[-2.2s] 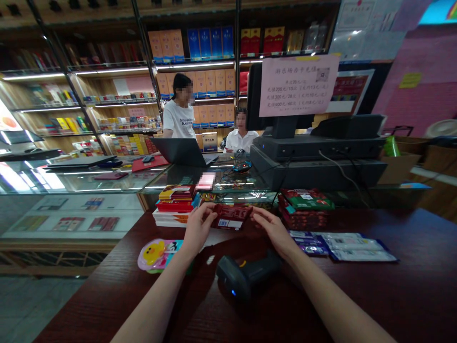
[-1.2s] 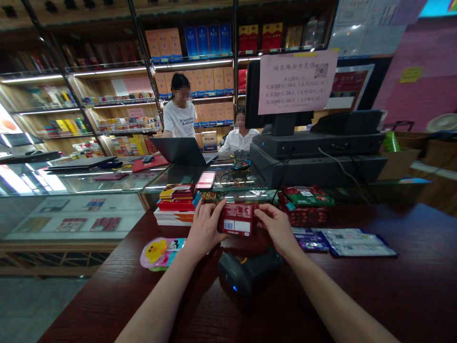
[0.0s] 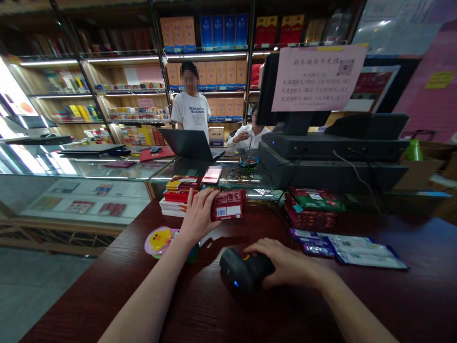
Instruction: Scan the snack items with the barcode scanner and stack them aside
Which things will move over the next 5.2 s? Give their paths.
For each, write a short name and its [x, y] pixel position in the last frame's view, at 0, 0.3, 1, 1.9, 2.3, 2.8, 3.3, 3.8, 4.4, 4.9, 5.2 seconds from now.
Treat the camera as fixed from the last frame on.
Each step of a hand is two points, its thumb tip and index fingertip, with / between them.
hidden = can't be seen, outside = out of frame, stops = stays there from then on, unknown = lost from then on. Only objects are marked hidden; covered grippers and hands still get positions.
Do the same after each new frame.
black handheld barcode scanner: [250, 268] [246, 260] [246, 244] [250, 270] stops
red and teal snack packet: [228, 205] [224, 203] [221, 201] [224, 202] [240, 214] [241, 216] [245, 214] [237, 216] [231, 224] [229, 223] [228, 221]
left hand: [218, 217]/[218, 192] [215, 214]/[213, 190] [213, 212]/[211, 189] [215, 213]/[214, 190] [225, 224]/[230, 199] [228, 226]/[230, 197] [223, 215]/[225, 199] [217, 213]/[220, 214] [210, 219]/[220, 218] [215, 235]/[214, 223] [211, 231]/[213, 223]
right hand: [267, 286]/[245, 254] [261, 270]/[243, 252] [254, 260]/[244, 240] [263, 257]/[249, 236] [260, 217]/[256, 212] [259, 218]/[260, 221] [263, 214]/[263, 218] [258, 217]/[255, 218] [246, 221]/[245, 224] [243, 234]/[242, 224] [245, 233]/[240, 222]

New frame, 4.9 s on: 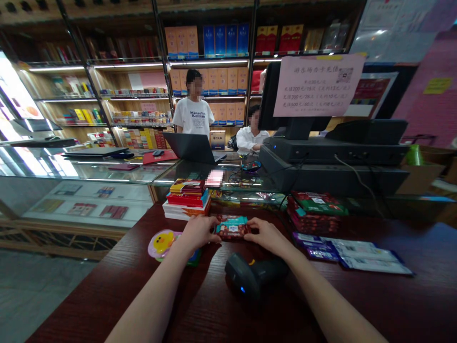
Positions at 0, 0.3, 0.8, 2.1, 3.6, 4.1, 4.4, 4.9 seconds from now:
red and teal snack packet: [233, 227] [231, 225] [227, 217] [228, 217] [241, 216] stops
left hand: [218, 239]/[218, 227] [214, 235]/[216, 226] [211, 225]/[213, 223] [210, 224]/[212, 222] [280, 208]/[282, 197] [295, 200]/[297, 198] stops
right hand: [247, 238]/[245, 228] [248, 237]/[243, 225] [241, 228]/[240, 216] [242, 228]/[242, 216] [343, 202]/[336, 197] [339, 201]/[332, 202] [336, 201]/[331, 204] [335, 202]/[333, 204]

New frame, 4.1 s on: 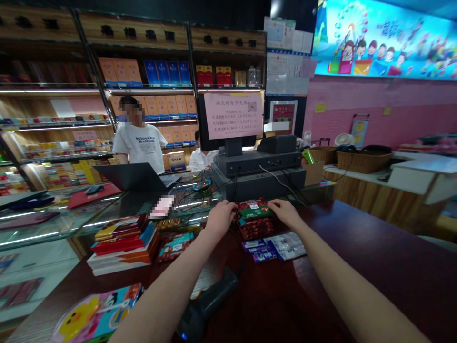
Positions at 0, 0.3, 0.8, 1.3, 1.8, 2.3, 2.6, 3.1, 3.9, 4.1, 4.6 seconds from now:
green and red snack packet: [253, 209] [254, 209] [254, 209] [252, 212] [227, 221] [199, 233] [192, 241] [189, 244] [184, 250] [185, 251] [172, 248]
left hand: [234, 213]/[237, 210] [238, 211]/[239, 210] [237, 213]/[238, 211] [235, 214]/[237, 214] [205, 219]/[208, 219] [177, 236]/[178, 239] [169, 244]/[172, 239] [183, 268]/[172, 227] [176, 262]/[174, 232] [175, 264]/[175, 233] [164, 261]/[164, 233]
right hand: [269, 204]/[266, 206] [267, 204]/[266, 207] [267, 205]/[266, 207] [265, 208]/[265, 210] [244, 219]/[240, 218] [215, 229]/[218, 232] [209, 234]/[211, 237] [206, 237]/[208, 241] [201, 242]/[202, 245] [201, 243]/[201, 246] [202, 261]/[198, 251]

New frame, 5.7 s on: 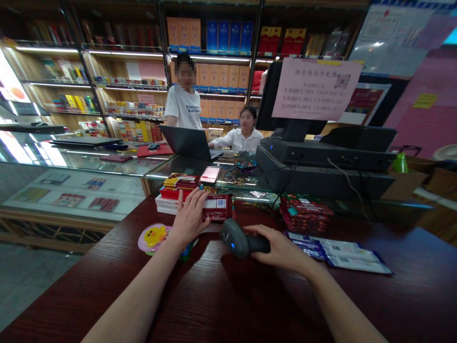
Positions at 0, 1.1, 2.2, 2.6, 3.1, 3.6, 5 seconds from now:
black handheld barcode scanner: [247, 242] [246, 257] [247, 262] stops
green and red snack packet: [216, 208] [217, 208] [231, 218] [232, 213] [237, 211] [233, 206] [222, 208]
left hand: [207, 216]/[209, 193] [207, 216]/[209, 193] [220, 224]/[226, 200] [222, 223]/[222, 195] [219, 216]/[214, 193] [212, 206]/[213, 207] [209, 206]/[210, 205]
right hand: [256, 256]/[243, 234] [259, 274]/[243, 247] [247, 222]/[247, 222] [249, 218]/[250, 221] [255, 213]/[256, 216] [253, 209]/[251, 211] [235, 208]/[235, 210]

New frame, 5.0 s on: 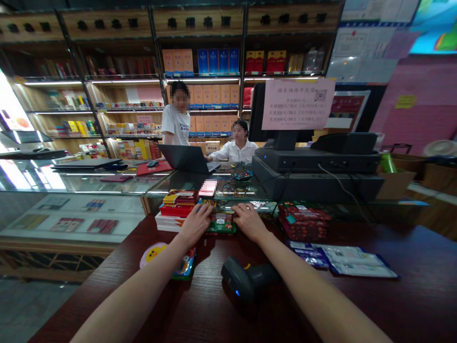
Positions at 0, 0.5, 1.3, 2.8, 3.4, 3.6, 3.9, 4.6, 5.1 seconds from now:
dark red snack packet: [303, 211] [303, 211] [303, 211] [303, 211] [305, 211] [305, 211] [303, 211] [256, 213] [237, 220]
left hand: [209, 220]/[210, 219] [207, 222]/[210, 219] [212, 221]/[216, 217] [287, 214]/[290, 208] [290, 209]/[290, 208] [289, 209]/[289, 209] [285, 210]/[285, 208] [234, 212]/[234, 211] [217, 218]/[216, 218]
right hand: [235, 221]/[235, 222] [237, 223]/[234, 222] [246, 223]/[237, 218] [322, 213]/[315, 208] [324, 212]/[315, 209] [325, 214]/[315, 211] [336, 223]/[315, 212] [276, 216]/[274, 217] [256, 218]/[258, 222]

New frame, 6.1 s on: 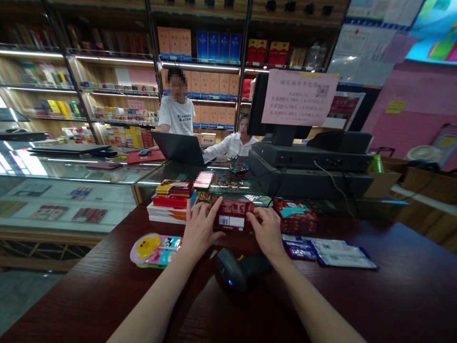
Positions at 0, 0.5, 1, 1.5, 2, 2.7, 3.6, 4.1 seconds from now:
black handheld barcode scanner: [243, 268] [243, 268] [243, 268] [243, 268] [243, 268] [240, 253] [240, 250] [241, 264]
dark red snack packet: [233, 215] [230, 216] [229, 217] [223, 212] [214, 209] stops
left hand: [222, 229]/[220, 198] [218, 228]/[219, 200] [217, 227]/[217, 202] [211, 224]/[211, 199] [204, 221]/[202, 197] stops
right hand: [250, 211]/[250, 217] [247, 213]/[247, 219] [246, 216]/[245, 214] [249, 223]/[245, 212] [257, 277]/[239, 255] [251, 263]/[237, 245] [248, 265]/[237, 244] [252, 281]/[238, 257]

